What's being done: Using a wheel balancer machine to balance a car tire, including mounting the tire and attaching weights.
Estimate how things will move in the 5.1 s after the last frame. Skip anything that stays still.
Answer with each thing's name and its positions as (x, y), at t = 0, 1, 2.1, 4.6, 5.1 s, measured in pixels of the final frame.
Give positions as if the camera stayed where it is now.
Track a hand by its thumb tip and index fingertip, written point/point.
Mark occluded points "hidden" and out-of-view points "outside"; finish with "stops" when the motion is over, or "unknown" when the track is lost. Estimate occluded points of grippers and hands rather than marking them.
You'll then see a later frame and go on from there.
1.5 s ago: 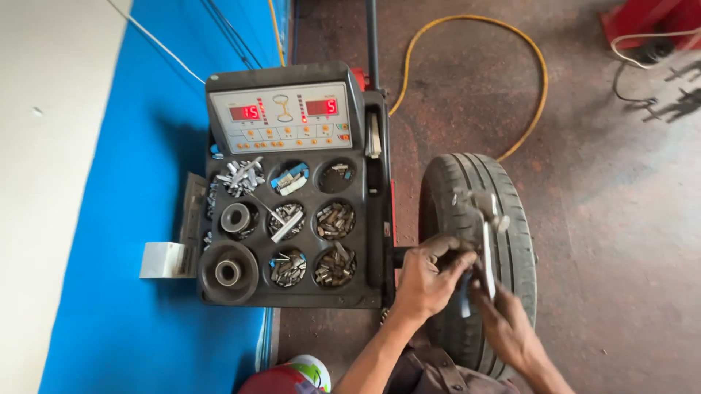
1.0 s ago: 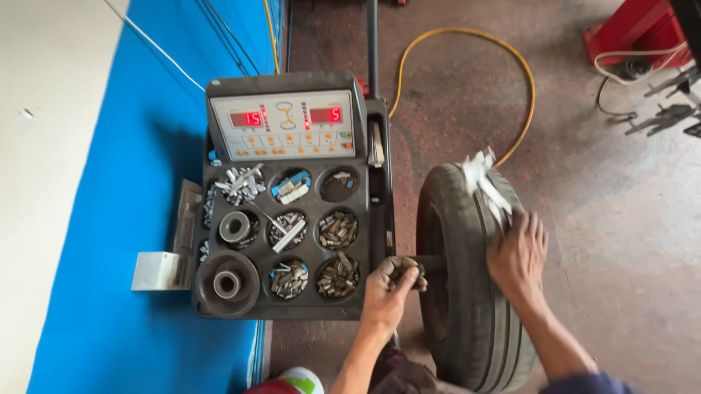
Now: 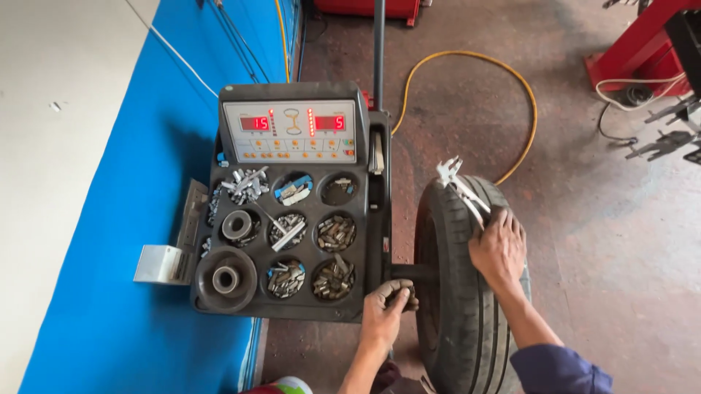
car wheel with black tire: (471, 287) (508, 273) (481, 275) (525, 283) (490, 269)
silver wheel weight pliers: (463, 193) (612, 344) (549, 304) hidden hidden
small clip-on wheel weight: (410, 287) (546, 262) (493, 277) hidden hidden
left hand: (409, 289)/(413, 286) (540, 259)/(542, 260) (494, 275)/(492, 276) unknown
right hand: (481, 226)/(495, 212) (587, 365)/(597, 373) (563, 341)/(549, 319) (507, 251)/(530, 228) unknown

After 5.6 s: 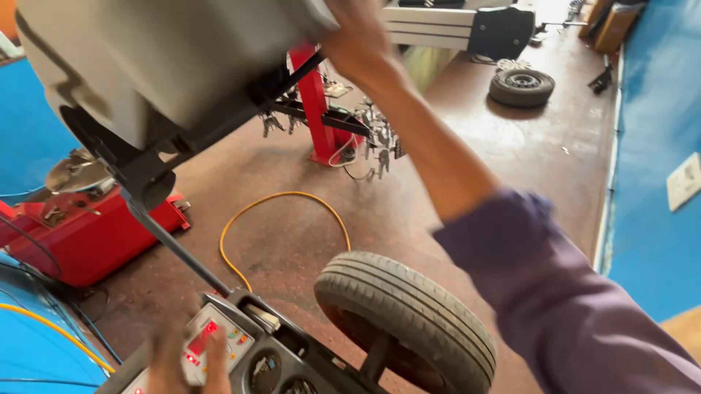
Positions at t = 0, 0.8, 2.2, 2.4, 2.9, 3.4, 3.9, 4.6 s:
dark grey balancer hood: hidden (413, 222) (394, 249) (392, 251) (388, 255) stops

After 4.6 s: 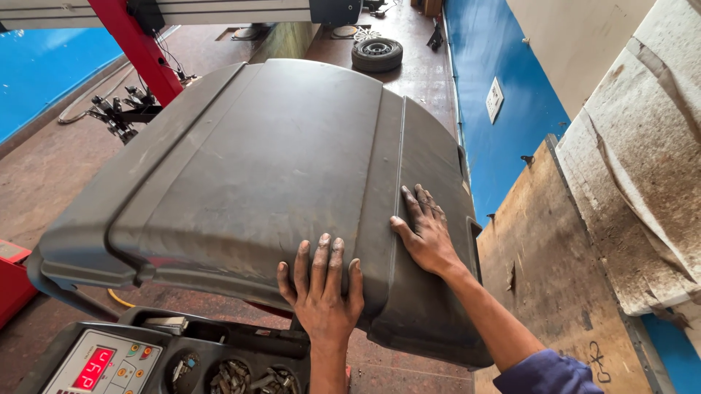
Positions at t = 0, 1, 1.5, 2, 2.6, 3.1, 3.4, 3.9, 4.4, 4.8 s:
dark grey balancer hood: (278, 199) (311, 201) (307, 200) (369, 208) (339, 214) (340, 213) (365, 209) (369, 210) (370, 208) (357, 203)
left hand: (355, 258)/(338, 241) (419, 286)/(389, 255) (463, 284)/(439, 243) (476, 289)/(456, 247) (483, 288)/(465, 248) (487, 287)/(467, 248) (489, 286)/(470, 247) (489, 289)/(469, 250) (496, 300)/(480, 263) (487, 316)/(475, 279)
right hand: (396, 220)/(409, 188) (480, 269)/(478, 238) (489, 306)/(475, 258) (474, 315)/(480, 263) (482, 313)/(489, 260) (483, 312)/(486, 262) (485, 312)/(489, 258) (484, 312)/(492, 260) (483, 310)/(492, 259) (478, 309)/(485, 253)

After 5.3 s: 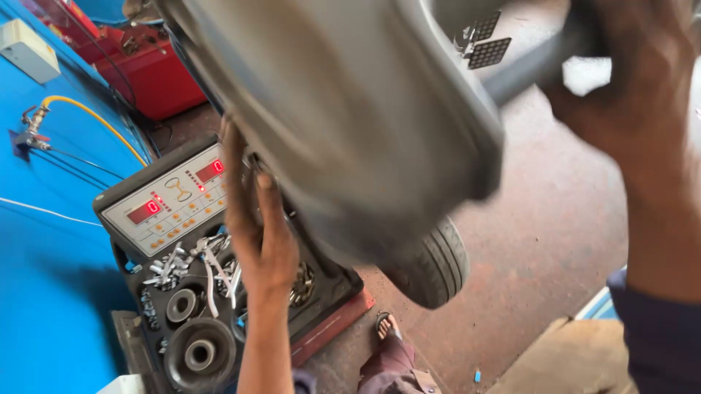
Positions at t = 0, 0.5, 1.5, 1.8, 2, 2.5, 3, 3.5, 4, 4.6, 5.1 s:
car wheel with black tire: (416, 252) (409, 192) (391, 193) (391, 194) (397, 191) (402, 182) (404, 168) (399, 169) stops
black wing nut: hidden hidden (426, 150) (426, 150) (429, 161) (431, 159) (431, 198) (430, 182) (434, 190) (438, 199) (435, 208)
left hand: (277, 178)/(268, 148) (424, 189)/(394, 181) (461, 199)/(411, 204) (464, 202)/(416, 205) (468, 195)/(420, 197) (458, 174)/(412, 177) (423, 143)/(377, 142) (400, 136)/(359, 144) (399, 134)/(358, 141) (395, 138)/(356, 144) (394, 142)/(356, 146)
right hand: (542, 70)/outside (577, 79)/(580, 49) (466, 226)/(467, 206) (433, 114)/(440, 98) (443, 181)/(444, 168) (461, 176)/(466, 171) (448, 221)/(445, 216) (462, 210)/(445, 195) (459, 208)/(446, 197) (461, 222)/(454, 207) (434, 197)/(428, 194)

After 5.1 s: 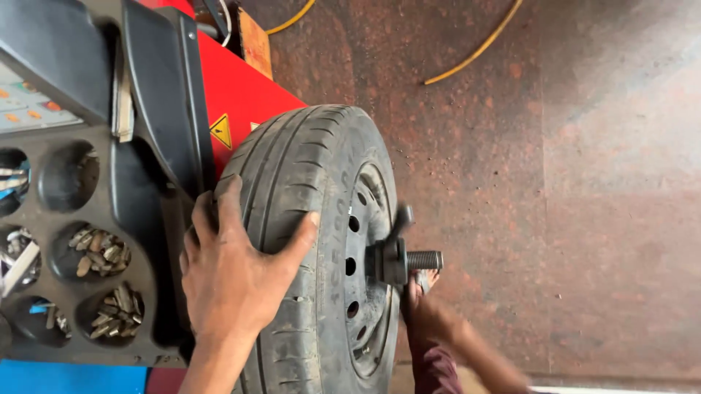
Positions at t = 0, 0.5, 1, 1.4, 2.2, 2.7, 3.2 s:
car wheel with black tire: (309, 257) (298, 288) (292, 321) (219, 380) (302, 269) (320, 276) (333, 280)
black wing nut: (391, 260) (385, 261) (511, 257) (141, 205) (45, 180) stops
metal centering cone: hidden hidden hidden hidden (448, 256) (416, 245) (173, 270)
left hand: (312, 224)/(225, 177) (303, 229)/(219, 189) (287, 265)/(196, 220) (209, 320)/(161, 274) (222, 253)/(261, 248) (242, 281)/(281, 270) (257, 252)/(293, 246)
right hand: (414, 230)/(413, 215) (377, 312)/(397, 283) (501, 301)/(514, 297) (239, 229)/(204, 170) (407, 246)/(433, 237) (420, 251)/(421, 246) (169, 297)/(168, 235)

